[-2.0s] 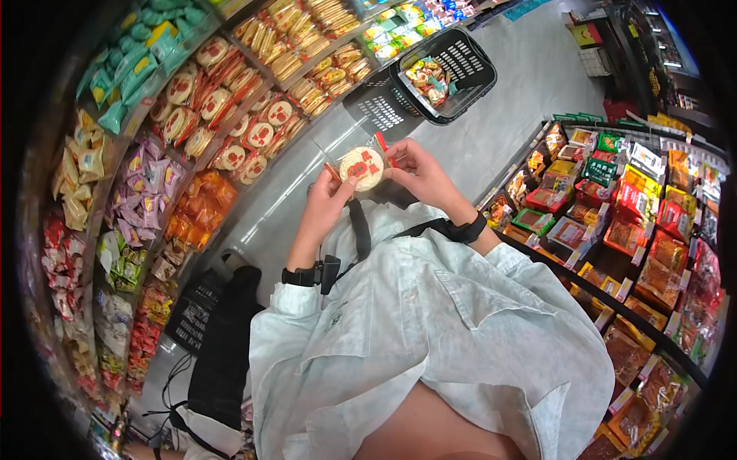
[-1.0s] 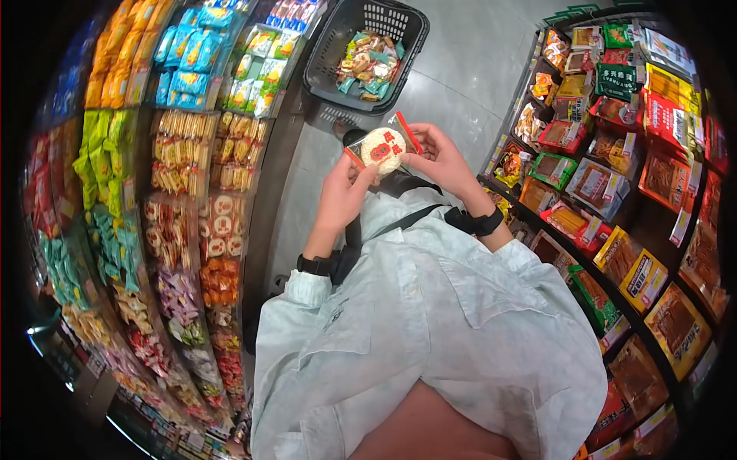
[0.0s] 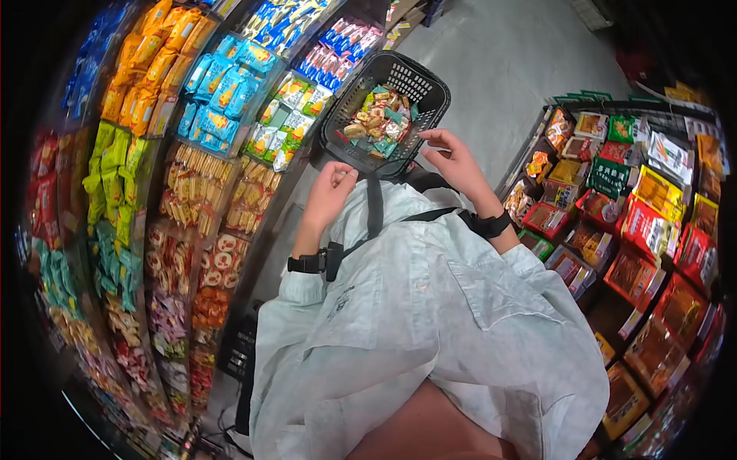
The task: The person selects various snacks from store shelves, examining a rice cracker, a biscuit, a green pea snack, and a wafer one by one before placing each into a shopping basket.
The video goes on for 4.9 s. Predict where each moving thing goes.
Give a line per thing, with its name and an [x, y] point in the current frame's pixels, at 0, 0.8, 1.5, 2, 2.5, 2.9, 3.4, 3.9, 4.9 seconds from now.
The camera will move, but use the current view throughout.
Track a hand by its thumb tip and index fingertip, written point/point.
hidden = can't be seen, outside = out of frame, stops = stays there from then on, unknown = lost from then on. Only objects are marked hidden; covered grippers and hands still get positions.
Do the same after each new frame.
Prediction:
round rice cracker in red-edged wrapper: hidden hidden hidden hidden hidden hidden hidden [175, 277] [367, 301]
left hand: [354, 174]/[351, 173] [397, 262]/[390, 257] [353, 346]/[350, 340] [310, 347]/[308, 342] [250, 319]/[247, 315] [201, 290]/[194, 286] [177, 278]/[179, 271] [174, 278]/[175, 267] [347, 306]/[344, 300]
right hand: [423, 152]/[421, 137] [430, 207]/[424, 201] [365, 345]/[359, 338] [309, 340]/[303, 333] [242, 304]/[239, 298] [225, 270]/[225, 264] [228, 277]/[229, 269] [255, 310]/[257, 302] [366, 315]/[370, 307]

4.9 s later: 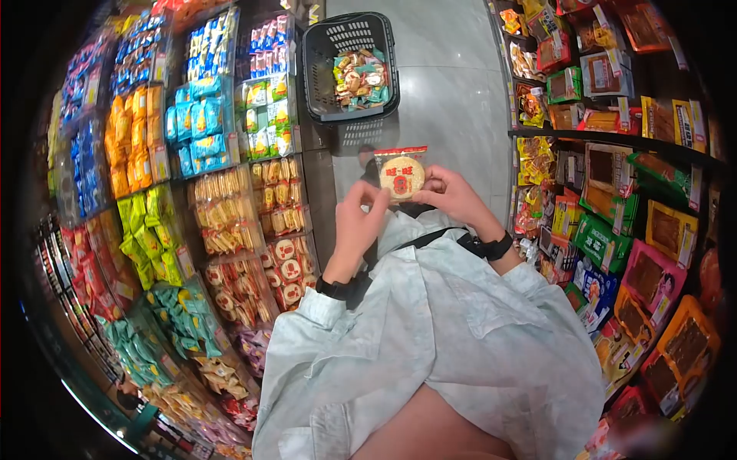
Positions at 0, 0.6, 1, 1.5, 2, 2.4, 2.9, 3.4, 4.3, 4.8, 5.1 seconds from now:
round rice cracker in red-edged wrapper: [402, 176] [386, 75] [341, 45] [326, 15] hidden hidden hidden hidden hidden hidden hidden
left hand: [384, 192]/[380, 192] [367, 65]/[363, 71] [330, 61]/[329, 73] [356, 68]/[350, 77] [423, 96]/[415, 106] [439, 136]/[425, 141] [469, 235]/[453, 230] [448, 257]/[438, 253] [312, 260]/[308, 256] [252, 293]/[252, 295] [243, 294]/[247, 287]
right hand: [415, 195]/[415, 185] [406, 86]/[410, 76] [357, 25]/[358, 20] [350, 10]/[343, 11] [397, 36]/[391, 39] [390, 68]/[386, 70] [477, 330]/[457, 340] outside [223, 294]/[222, 285] [286, 239]/[286, 239] [294, 256]/[294, 254]

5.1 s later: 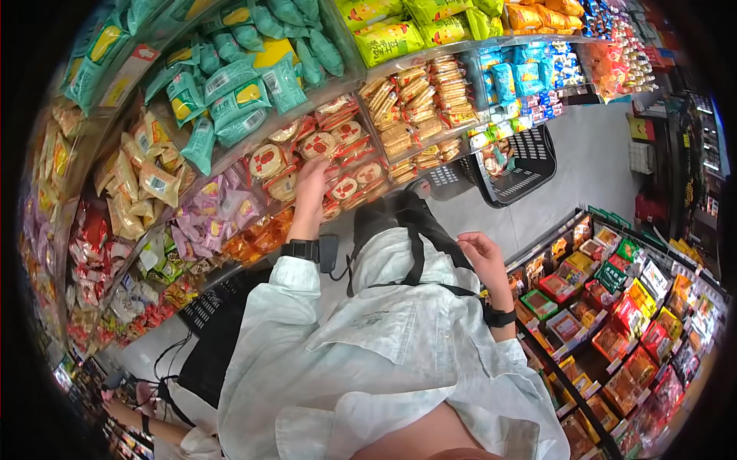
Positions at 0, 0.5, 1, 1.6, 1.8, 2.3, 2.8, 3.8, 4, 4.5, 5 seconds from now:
round rice cracker in red-edged wrapper: [318, 147] [366, 160] [530, 269] [558, 281] [572, 272] [588, 231] hidden hidden hidden hidden hidden
left hand: [325, 160]/[325, 155] [351, 180]/[359, 180] [523, 279]/[517, 278] [553, 285]/[557, 272] [569, 272]/[572, 260] [580, 233]/[580, 217] [585, 222]/[575, 204] [544, 301]/[538, 293] [507, 323]/[500, 315] [462, 343]/[452, 335] [441, 326]/[430, 319]
right hand: [462, 243]/[459, 239] [466, 255]/[463, 249] [526, 281]/[524, 271] [552, 295]/[553, 284] [565, 284]/[567, 275] [588, 246]/[587, 237] [602, 233]/[599, 221] [559, 271]/[554, 267] [532, 298]/[534, 297] [496, 328]/[501, 326] [457, 311]/[462, 304]

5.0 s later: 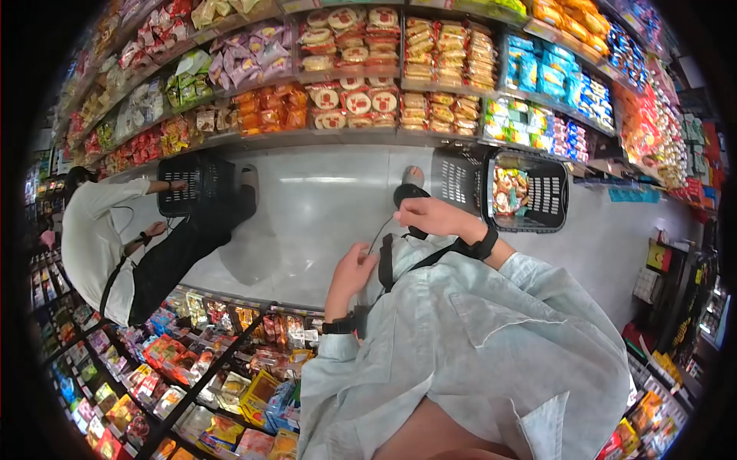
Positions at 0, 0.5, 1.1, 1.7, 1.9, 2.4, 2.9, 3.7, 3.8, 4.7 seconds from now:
round rice cracker in red-edged wrapper: hidden hidden [315, 59] [315, 59] [317, 56] [431, 103] [516, 244] [570, 260] [574, 253] [558, 283]
left hand: [374, 256]/[367, 246] [369, 152]/[362, 145] [337, 64]/[331, 54] [331, 61]/[331, 59] [329, 55]/[327, 54] [427, 104]/[426, 103] [513, 245]/[514, 241] [566, 253]/[569, 251] [569, 249]/[572, 246] [550, 298]/[551, 290]
right hand: [399, 216]/[409, 223] [414, 117]/[417, 125] [443, 92]/[440, 97] [401, 122]/[401, 128] [406, 121]/[404, 125] [468, 169]/[463, 168] [510, 261]/[527, 251] [565, 277]/[582, 269] [572, 274]/[588, 261] [561, 304]/[573, 284]

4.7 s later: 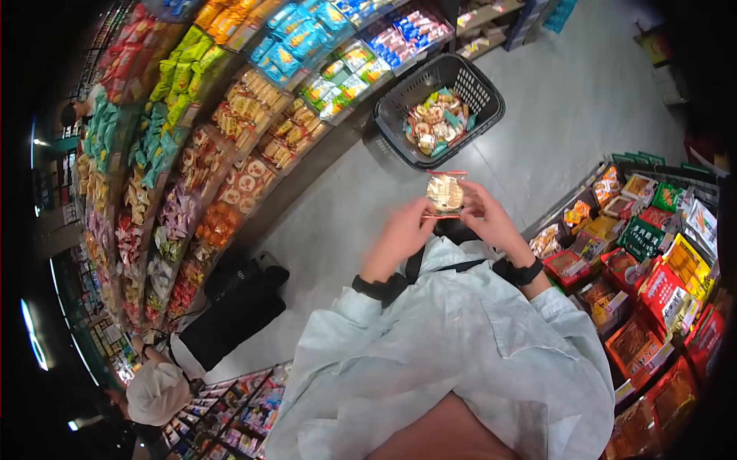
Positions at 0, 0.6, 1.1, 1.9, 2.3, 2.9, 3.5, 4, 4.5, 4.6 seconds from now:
round rice cracker in red-edged wrapper: [444, 193] [406, 224] [406, 194] hidden hidden hidden hidden hidden hidden hidden
left hand: [433, 220]/[429, 210] [400, 240]/[396, 224] [404, 201]/[404, 201] [472, 169]/[459, 160] [445, 210]/[433, 202] [356, 269]/[351, 261] [335, 280]/[330, 276] [274, 223]/[272, 223] [241, 172]/[240, 172] [237, 169]/[238, 168]
right hand: [463, 214]/[459, 181] [415, 226]/[412, 213] [441, 165]/[436, 164] [498, 122]/[500, 123] [457, 131]/[457, 130] [362, 174]/[356, 171] [301, 159]/[295, 156] [245, 131]/[246, 135] [244, 139]/[248, 135] [243, 139]/[248, 134]

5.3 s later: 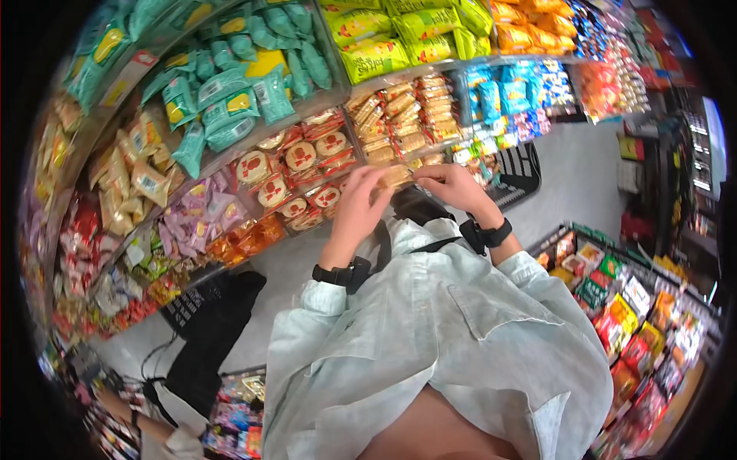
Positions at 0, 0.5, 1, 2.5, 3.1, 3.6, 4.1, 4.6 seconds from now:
oblong yellow rice cracker packet: [395, 176] [442, 232] [515, 287] hidden hidden hidden hidden hidden
left hand: [389, 191]/[384, 168] [430, 206]/[426, 207] [511, 261]/[498, 265] [561, 240]/[552, 243] [523, 306]/[516, 305] [518, 323]/[512, 320] [430, 347]/[426, 343] [421, 327]/[417, 324]
right hand: [423, 182]/[417, 178] [457, 243]/[460, 235] [516, 293]/[521, 285] [581, 246]/[580, 239] [554, 282]/[551, 277] [532, 291]/[529, 287] [472, 327]/[467, 320] [451, 295]/[446, 289]

